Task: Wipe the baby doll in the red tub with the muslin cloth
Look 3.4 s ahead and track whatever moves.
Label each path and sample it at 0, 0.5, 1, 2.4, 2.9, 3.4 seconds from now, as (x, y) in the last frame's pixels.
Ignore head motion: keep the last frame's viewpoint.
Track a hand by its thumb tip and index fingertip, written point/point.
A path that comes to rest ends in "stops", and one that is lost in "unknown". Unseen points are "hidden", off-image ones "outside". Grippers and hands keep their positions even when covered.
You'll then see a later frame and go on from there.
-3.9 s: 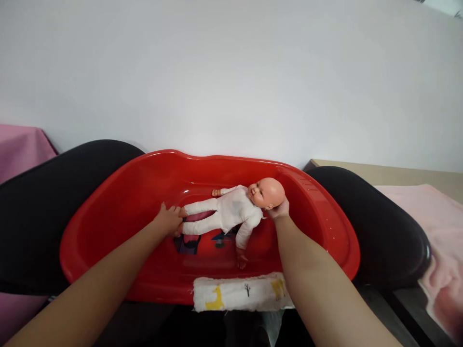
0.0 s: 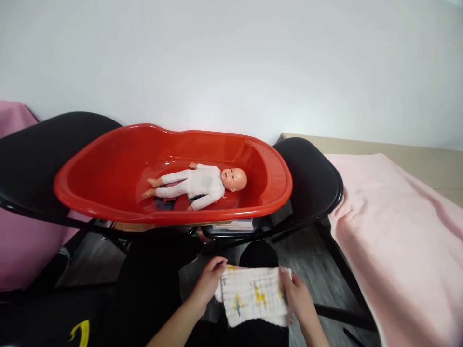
white printed muslin cloth: (254, 295) (258, 294) (258, 294) (256, 287) (257, 285) (239, 258)
right hand: (278, 265)/(279, 277) (283, 284)/(293, 303) (283, 301)/(290, 312) (283, 284)/(281, 288) (283, 275)/(279, 274) (244, 256)/(243, 251)

